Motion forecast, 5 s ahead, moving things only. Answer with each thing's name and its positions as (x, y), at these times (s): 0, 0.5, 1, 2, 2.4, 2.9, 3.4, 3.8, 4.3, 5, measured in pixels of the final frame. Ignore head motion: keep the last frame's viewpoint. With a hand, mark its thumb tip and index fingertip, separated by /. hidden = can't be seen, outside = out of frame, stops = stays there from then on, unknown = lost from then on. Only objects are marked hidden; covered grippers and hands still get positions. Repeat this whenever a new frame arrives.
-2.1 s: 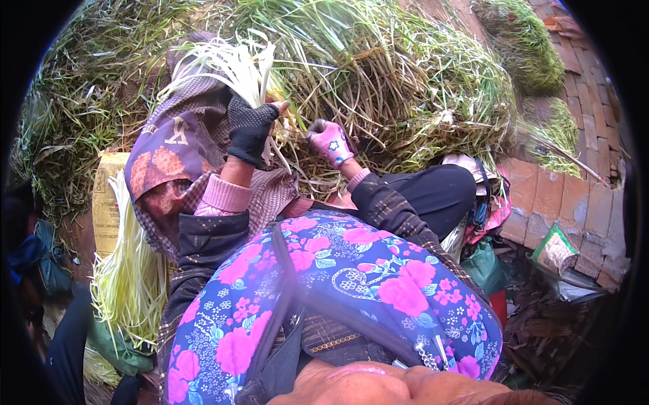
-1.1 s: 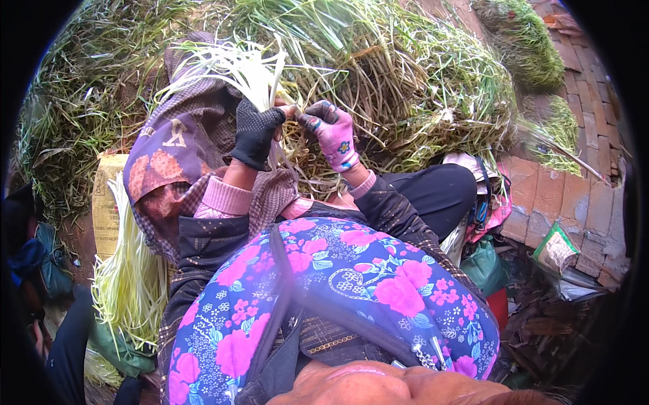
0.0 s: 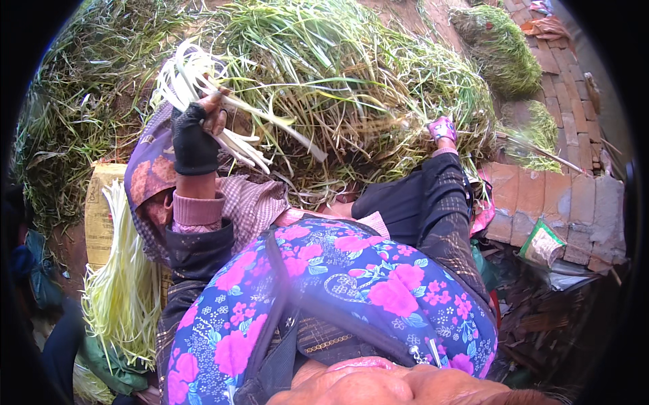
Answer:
bunch of pale peeled stalks: (191, 93) (211, 88) (213, 86) (232, 91) (253, 99) (221, 89) (240, 91) (245, 92) (239, 90) (232, 90)
leafy green stalk: (266, 115) (266, 122) (279, 107) hidden hidden hidden hidden hidden hidden hidden
leafy green stalk: hidden hidden hidden (293, 95) (280, 105) (244, 81) (268, 92) (269, 98) (268, 97) (257, 100)
left hand: (215, 100)/(220, 88) (235, 104)/(232, 99) (242, 99)/(241, 95) (259, 103)/(257, 99) (271, 117)/(271, 110) (256, 99)/(242, 87) (276, 112)/(259, 93) (273, 110)/(258, 92) (273, 110)/(255, 95) (261, 105)/(250, 93)
right hand: (421, 118)/(430, 115) (324, 131)/(320, 129) (335, 131)/(327, 132) (313, 133)/(315, 126) (290, 132)/(290, 130) (312, 137)/(318, 135) (273, 126)/(274, 124) (285, 122)/(286, 118) (292, 119)/(288, 121) (272, 134)/(275, 133)

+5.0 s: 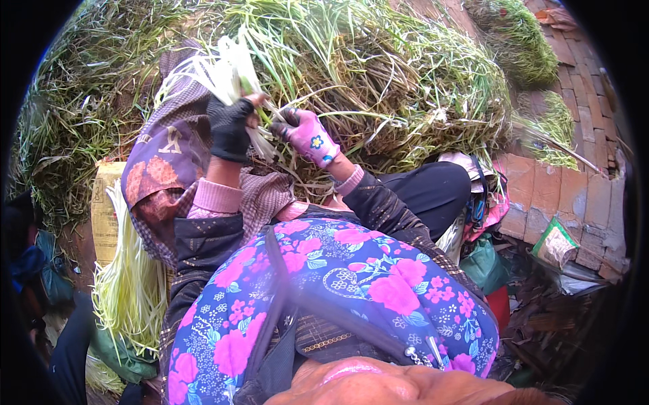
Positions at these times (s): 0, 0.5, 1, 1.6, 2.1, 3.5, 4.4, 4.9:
bunch of pale peeled stalks: (228, 83) (168, 97) (224, 82) (183, 87) (204, 88) (210, 86) (245, 92) (245, 91)
leafy green stalk: (256, 91) (222, 92) (283, 62) hidden hidden hidden hidden hidden
left hand: (259, 97)/(248, 85) (175, 84)/(171, 70) (253, 89)/(255, 79) (198, 81)/(204, 66) (225, 84)/(227, 77) (238, 85)/(238, 79) (276, 102)/(273, 93) (282, 108)/(268, 91)
right hand: (273, 127)/(277, 125) (418, 106)/(427, 105) (294, 116)/(287, 123) (280, 119)/(280, 117) (332, 99)/(334, 98) (312, 105)/(316, 99) (313, 130)/(310, 122) (293, 116)/(295, 115)

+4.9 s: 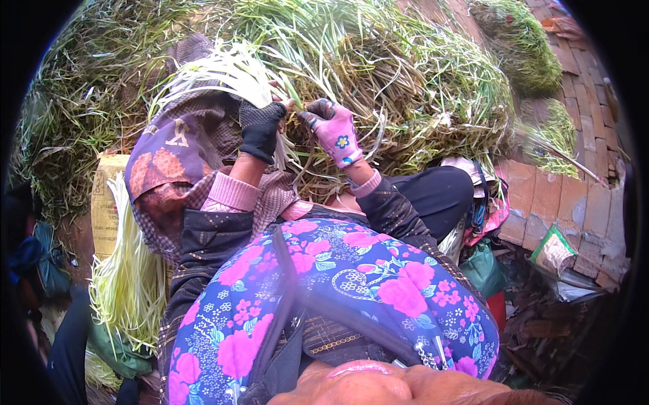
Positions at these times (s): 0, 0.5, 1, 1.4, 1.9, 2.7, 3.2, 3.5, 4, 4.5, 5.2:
bunch of pale peeled stalks: (253, 87) (259, 88) (245, 83) (256, 84) (263, 88) (224, 79) (228, 79) (269, 88) (224, 77) (263, 85) (262, 85)
leafy green stalk: (293, 95) (291, 94) (289, 104) (289, 103) (295, 98) (294, 101) (284, 112) hidden hidden hidden hidden
leafy green stalk: hidden hidden hidden hidden hidden hidden hidden hidden (376, 66) (299, 98) (295, 106)
left hand: (291, 106)/(277, 89) (297, 105)/(290, 105) (284, 99)/(275, 100) (287, 102)/(293, 104) (299, 108)/(294, 105) (253, 89)/(253, 71) (255, 89)/(253, 75) (288, 107)/(292, 98) (241, 80)/(241, 92) (294, 106)/(290, 104) (300, 110)/(289, 104)
right hand: (302, 114)/(304, 114) (305, 112)/(308, 110) (349, 111)/(354, 116) (307, 126)/(302, 126) (311, 113)/(312, 111) (408, 91)/(406, 88) (304, 135)/(302, 142) (288, 146)/(288, 142) (374, 88)/(379, 91) (300, 132)/(302, 123) (326, 119)/(329, 121)

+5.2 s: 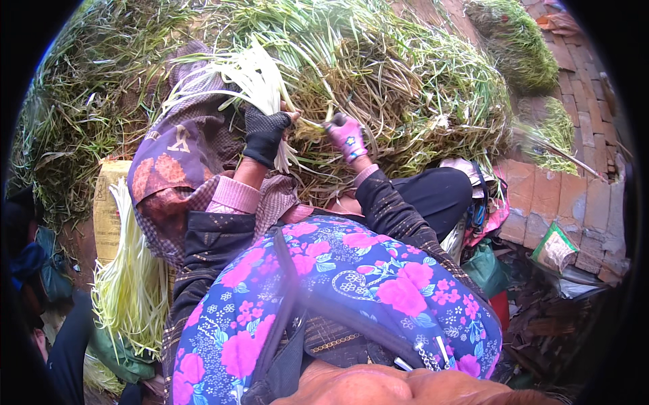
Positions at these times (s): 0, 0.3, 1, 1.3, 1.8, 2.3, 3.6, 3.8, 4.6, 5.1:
bunch of pale peeled stalks: (262, 91) (240, 85) (256, 88) (252, 86) (223, 80) (231, 80) (190, 85) (208, 89) (257, 90) (262, 88)
leafy green stalk: (294, 111) (299, 107) (288, 88) (281, 96) (271, 105) (286, 117) hidden hidden hidden hidden
leafy green stalk: hidden hidden hidden hidden hidden hidden (332, 87) (329, 74) (291, 96) (294, 102)
left hand: (298, 115)/(288, 109) (276, 100)/(273, 94) (288, 111)/(283, 104) (288, 104)/(280, 101) (257, 91)/(250, 89) (255, 91)/(258, 90) (199, 81)/(201, 68) (230, 83)/(226, 72) (293, 113)/(286, 97) (296, 114)/(287, 96)
right hand: (325, 123)/(328, 126) (366, 119)/(370, 121) (287, 102)/(290, 100) (293, 125)/(297, 125) (301, 135)/(300, 137) (330, 133)/(327, 136) (340, 106)/(347, 103) (347, 98)/(348, 95) (298, 140)/(297, 132) (301, 123)/(302, 123)

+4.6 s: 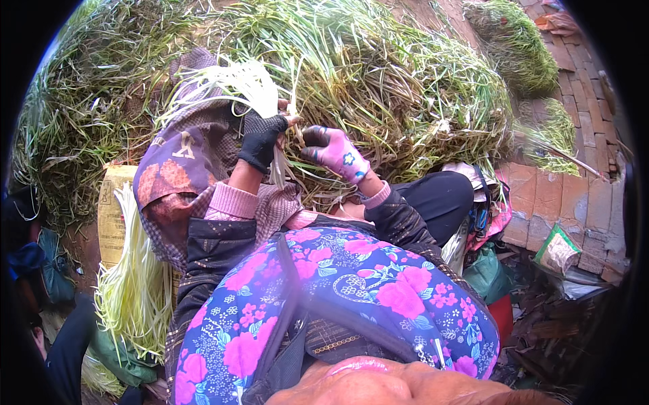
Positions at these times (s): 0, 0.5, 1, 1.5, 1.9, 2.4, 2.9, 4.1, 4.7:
bunch of pale peeled stalks: (260, 97) (265, 95) (249, 90) (194, 97) (225, 89) (222, 89) (223, 89) (270, 100) (259, 95)
leafy green stalk: (293, 103) (296, 109) (286, 121) (281, 105) (279, 124) hidden hidden hidden hidden
leafy green stalk: hidden hidden hidden hidden hidden hidden hidden (302, 107) (297, 120)
left hand: (296, 119)/(289, 104) (298, 120)/(290, 103) (285, 114)/(273, 96) (212, 94)/(207, 76) (257, 101)/(249, 87) (241, 91)/(242, 83) (247, 94)/(245, 89) (301, 120)/(292, 105) (295, 119)/(283, 105)
right hand: (301, 147)/(300, 138) (304, 130)/(305, 129) (311, 133)/(314, 135) (449, 127)/(457, 131) (296, 159)/(299, 157) (313, 102)/(311, 101) (336, 107)/(341, 105) (304, 143)/(302, 135) (311, 191)/(316, 188)

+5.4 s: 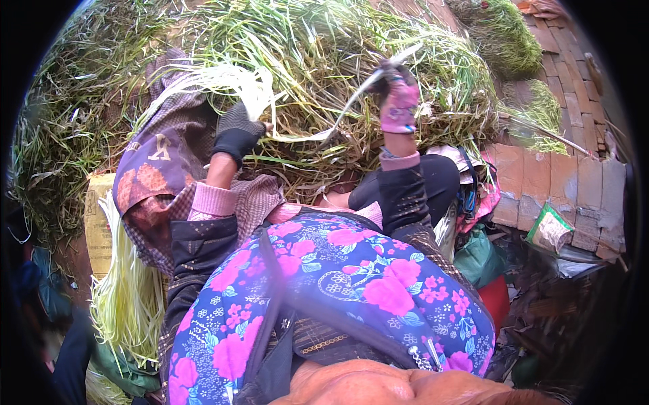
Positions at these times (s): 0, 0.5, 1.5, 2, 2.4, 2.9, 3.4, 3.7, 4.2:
bunch of pale peeled stalks: (251, 95) (230, 86) (188, 91) (235, 85) (185, 94) (238, 94) (219, 91) (219, 92) (206, 90)
leafy green stalk: (299, 138) (259, 118) (256, 120) (265, 119) hidden hidden hidden hidden hidden
leafy green stalk: hidden hidden hidden hidden (283, 77) (270, 103) (274, 115) (252, 98) (276, 103)
left hand: (270, 124)/(260, 102) (255, 96)/(259, 102) (207, 91)/(212, 88) (260, 100)/(261, 90) (207, 92)/(207, 81) (274, 112)/(266, 108) (257, 105)/(245, 88) (258, 108)/(244, 87) (241, 106)/(232, 84)
right hand: (387, 64)/(385, 63) (255, 125)/(251, 109) (282, 189)/(276, 188) (269, 129)/(265, 131) (304, 99)/(310, 97) (285, 137)/(288, 131) (309, 118)/(317, 114) (260, 119)/(262, 115) (325, 104)/(327, 104)

